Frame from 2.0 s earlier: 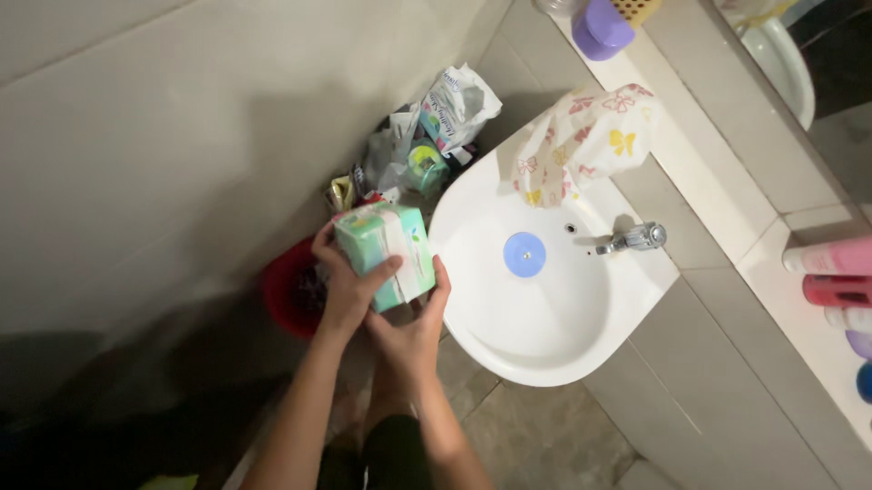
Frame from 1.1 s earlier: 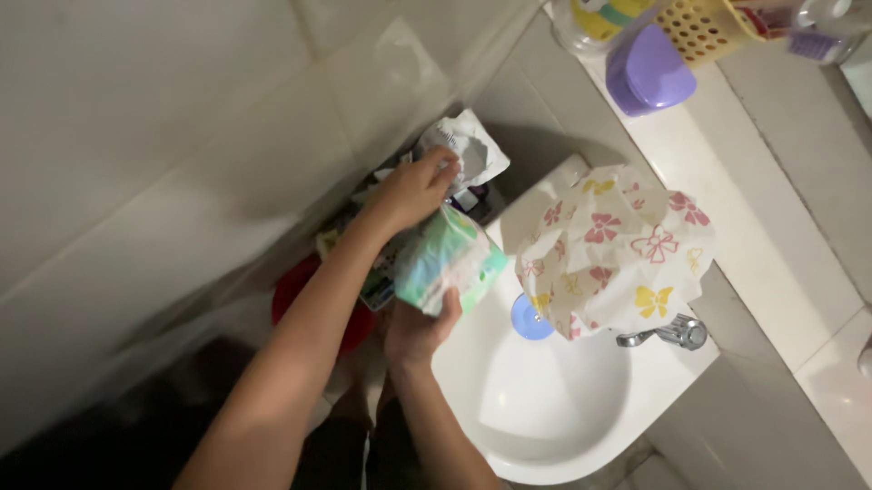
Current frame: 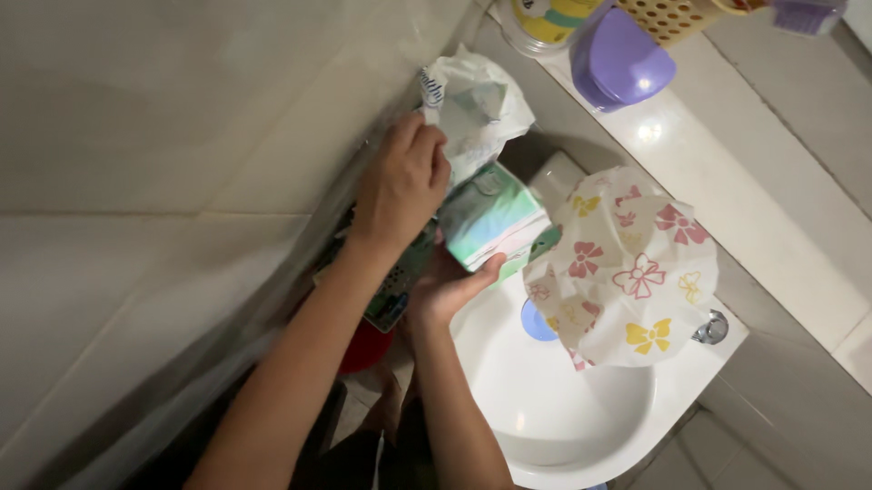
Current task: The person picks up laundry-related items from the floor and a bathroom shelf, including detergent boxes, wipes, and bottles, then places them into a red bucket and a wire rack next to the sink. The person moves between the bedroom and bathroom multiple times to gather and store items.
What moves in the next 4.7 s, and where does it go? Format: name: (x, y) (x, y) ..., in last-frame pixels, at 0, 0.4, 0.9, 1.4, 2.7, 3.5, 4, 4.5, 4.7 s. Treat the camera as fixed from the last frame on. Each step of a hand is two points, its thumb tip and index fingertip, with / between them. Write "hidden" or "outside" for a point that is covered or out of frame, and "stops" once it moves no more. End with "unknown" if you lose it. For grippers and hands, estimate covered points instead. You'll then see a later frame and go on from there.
green soft tissue pack: (493, 220) (491, 211) (455, 195) (430, 185) hidden hidden hidden hidden (377, 255)
white printed plastic bag: (474, 112) (458, 122) (446, 149) (456, 143) (419, 174) (427, 174) (427, 173) (422, 182) (422, 182)
left hand: (439, 153)/(435, 143) (417, 153)/(417, 134) (408, 169)/(410, 154) (407, 150)/(408, 130) (413, 220)/(389, 180) (431, 212)/(382, 193) (425, 228)/(383, 200) (361, 320)/(351, 300) (302, 374)/(298, 351)
right hand: (509, 257)/(499, 215) (485, 233)/(459, 197) (445, 174)/(459, 160) (444, 167)/(456, 138) (489, 161)/(456, 160) (477, 144)/(428, 153) (492, 156)/(463, 146) (423, 283)/(428, 253) (320, 388)/(314, 356)

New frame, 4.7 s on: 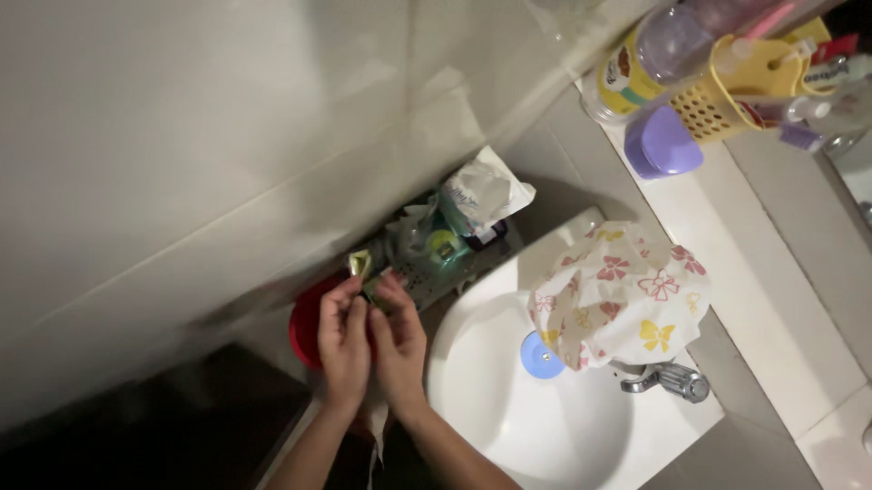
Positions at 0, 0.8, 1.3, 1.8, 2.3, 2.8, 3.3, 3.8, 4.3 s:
left hand: (358, 301)/(359, 282) outside outside outside outside unknown
right hand: (375, 312)/(377, 286) outside outside outside unknown

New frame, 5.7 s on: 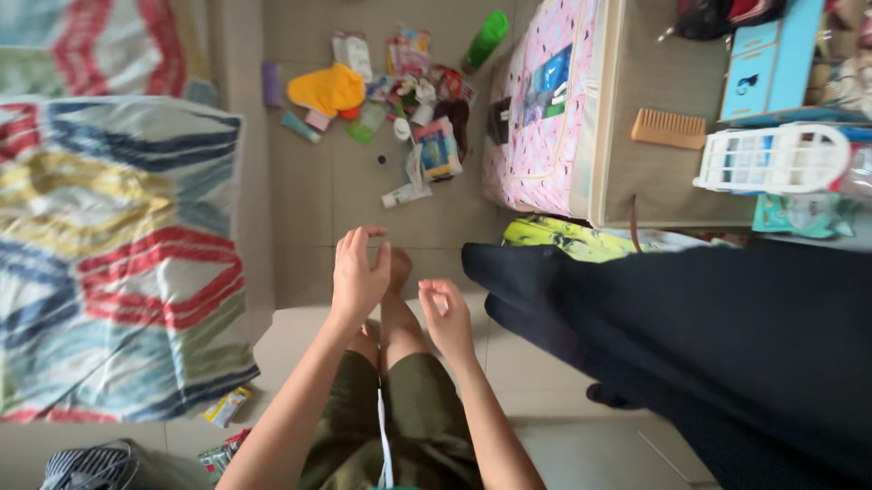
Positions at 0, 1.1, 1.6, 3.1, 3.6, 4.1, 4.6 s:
white and teal sachet: (414, 166) (414, 138) (408, 169) (409, 144) (402, 142) (404, 134) (392, 131)
white Dove tube: (405, 196) (405, 196) (405, 196) (397, 198) (394, 183) (400, 181) (391, 178)
pack of colorful cloths with blue label: (437, 150) (437, 150) (437, 150) (437, 150) (433, 148) (420, 188) (419, 191)
left hand: (387, 247)/(382, 233) (414, 173)/(421, 161) (399, 206)/(404, 201) (410, 191)/(404, 191) (401, 179)/(398, 183) (407, 176)/(402, 180) (398, 172)/(394, 175)
right hand: (422, 292)/(422, 286) (420, 185)/(421, 182) (423, 217)/(433, 207) (411, 190)/(405, 204) (437, 161)/(454, 154) (431, 187)/(444, 179) (396, 149)/(411, 126)

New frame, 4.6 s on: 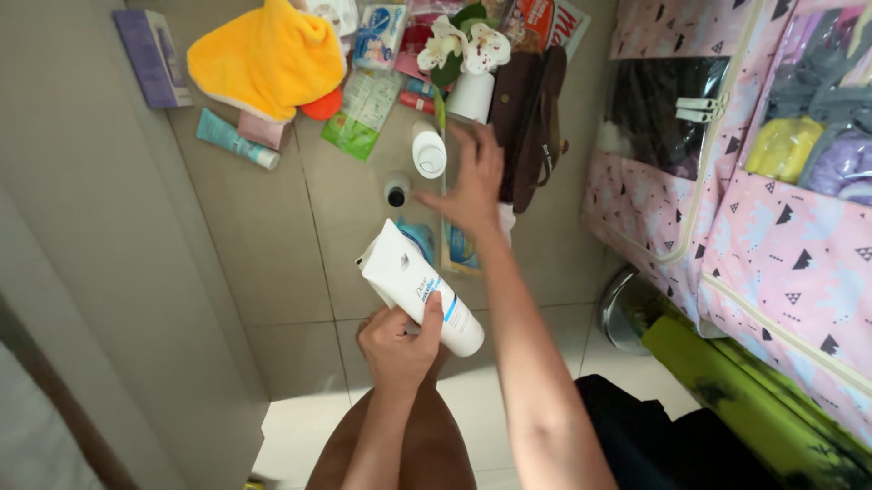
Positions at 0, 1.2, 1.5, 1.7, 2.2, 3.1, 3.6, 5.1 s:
white Dove tube: (420, 287) hidden hidden hidden hidden outside hidden hidden
white bottle with silver cap: (428, 150) hidden hidden hidden hidden outside hidden hidden

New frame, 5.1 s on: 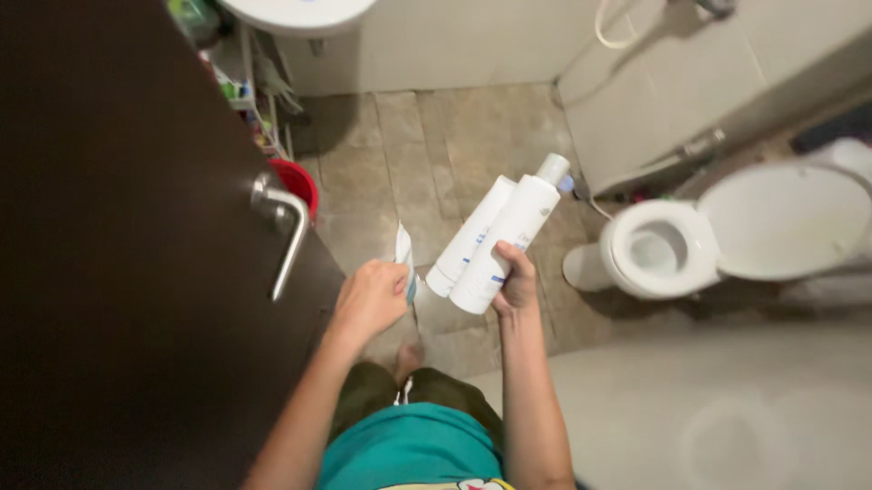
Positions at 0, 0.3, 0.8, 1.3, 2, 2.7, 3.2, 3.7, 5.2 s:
white and teal sachet: (405, 261) (395, 136) (333, 57) outside outside outside outside outside hidden
white Dove tube: (467, 238) (441, 153) (385, 78) outside (314, 30) (253, 37) (234, 46) hidden hidden
white bottle with silver cap: (508, 237) (473, 158) (414, 85) outside (341, 26) (284, 42) (264, 52) (249, 46) (258, 55)
left hand: (396, 286)/(392, 288) (396, 186)/(398, 183) (351, 118)/(353, 117) outside outside (206, 12)/(199, 6) (210, 36)/(207, 23) (192, 25)/(191, 18) (205, 12)/(209, 12)
right hand: (500, 241)/(484, 220) (463, 158)/(455, 149) (401, 76)/(398, 74) outside (329, 23)/(323, 25) (258, 35)/(261, 33) (234, 48)/(242, 46) (216, 41)/(235, 25) (232, 46)/(239, 38)

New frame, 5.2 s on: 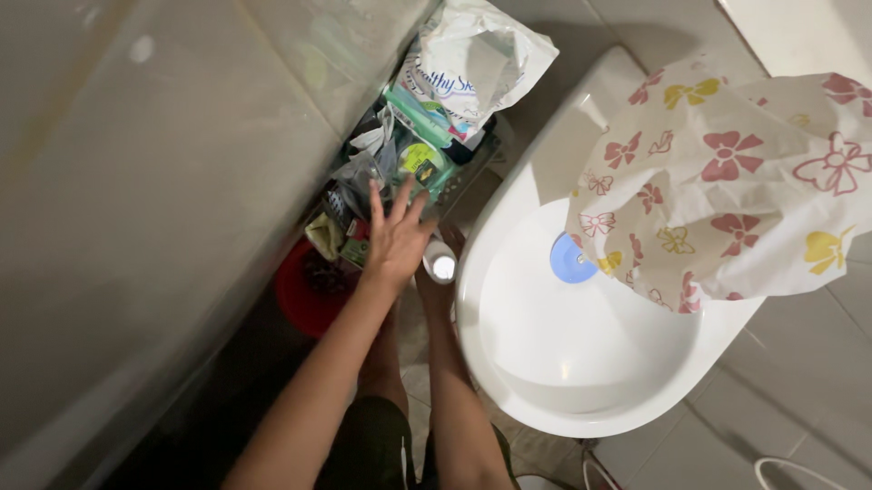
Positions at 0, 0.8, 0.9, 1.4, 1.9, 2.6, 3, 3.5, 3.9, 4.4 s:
white bottle with silver cap: (439, 260) (447, 232) (448, 227) (450, 216) (453, 197) (434, 200) (434, 200) (434, 200) hidden hidden
left hand: (422, 234)/(429, 224) (416, 223)/(421, 225) (413, 225)/(420, 224) (424, 228)/(425, 216) (427, 227)/(436, 206) (426, 260)/(424, 231) (411, 383)/(392, 366) outside outside outside
right hand: (418, 252)/(438, 234) (426, 237)/(443, 227) (433, 231)/(449, 221) (449, 224)/(462, 216) (456, 200)/(469, 190) (433, 232)/(440, 215) (411, 351)/(405, 329) outside outside outside

